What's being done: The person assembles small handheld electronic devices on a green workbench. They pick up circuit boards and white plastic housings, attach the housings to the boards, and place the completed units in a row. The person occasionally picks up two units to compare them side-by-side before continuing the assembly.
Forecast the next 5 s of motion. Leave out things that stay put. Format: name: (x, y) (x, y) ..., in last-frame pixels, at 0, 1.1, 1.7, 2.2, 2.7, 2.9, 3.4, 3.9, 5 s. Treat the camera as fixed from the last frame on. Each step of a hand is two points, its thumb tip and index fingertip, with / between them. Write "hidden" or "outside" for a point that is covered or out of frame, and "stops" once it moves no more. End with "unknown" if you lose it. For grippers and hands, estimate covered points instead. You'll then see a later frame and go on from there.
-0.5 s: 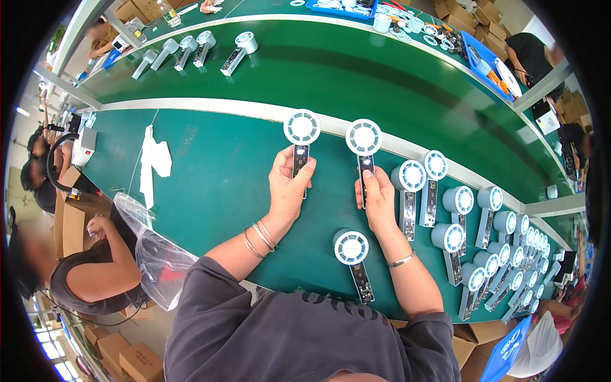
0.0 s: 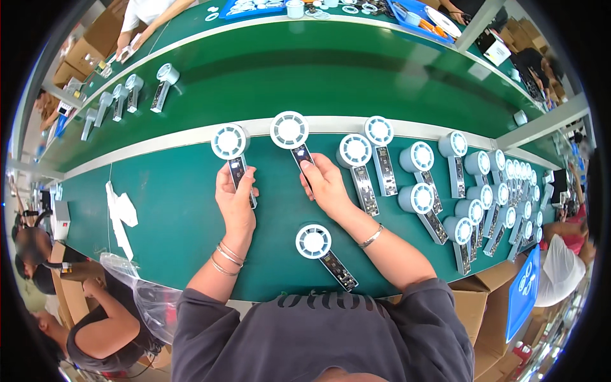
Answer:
light blue handheld fan: (233, 157) (237, 156) (237, 155) (237, 156) (230, 168) (225, 209) (230, 276) (130, 282) (194, 198)
light blue handheld fan: (296, 145) (301, 143) (301, 144) (301, 144) (324, 129) (373, 167) (419, 261) (539, 319) (499, 273)
left hand: (250, 172)/(239, 161) (252, 170)/(242, 161) (252, 170)/(242, 161) (253, 171)/(242, 161) (243, 194)/(228, 175) (232, 238)/(224, 215) (227, 296)/(221, 268) (169, 320)/(153, 291) (201, 228)/(197, 210)
right hand: (305, 163)/(300, 165) (308, 160)/(303, 166) (308, 161)/(303, 165) (307, 161)/(303, 165) (325, 164)/(325, 150) (376, 207)/(375, 190) (427, 292)/(430, 277) (492, 328)/(522, 287) (465, 304)/(473, 291)

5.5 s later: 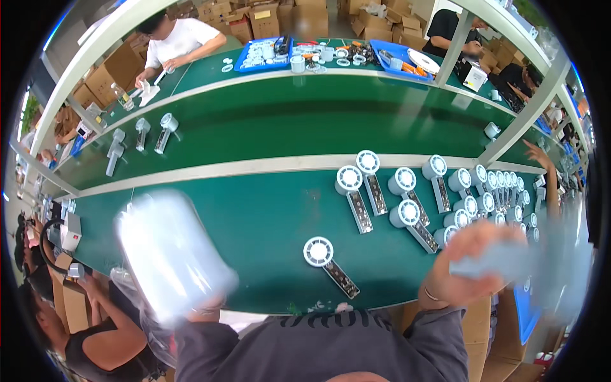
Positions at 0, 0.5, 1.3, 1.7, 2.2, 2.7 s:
light blue handheld fan: (177, 256) (244, 270) (192, 185) (163, 224) (228, 244) (145, 209)
light blue handheld fan: (535, 263) (405, 285) (508, 209) (512, 318) (404, 284) (540, 265)
left hand: (159, 282)/(140, 261) (240, 285)/(235, 263) (226, 224)/(204, 216) (219, 233)/(200, 211) (223, 263)/(222, 249) (179, 239)/(159, 233)
right hand: (502, 324)/(534, 267) (407, 304)/(412, 297) (459, 261)/(475, 214) (436, 318)/(464, 268) (398, 304)/(405, 299) (502, 311)/(525, 278)

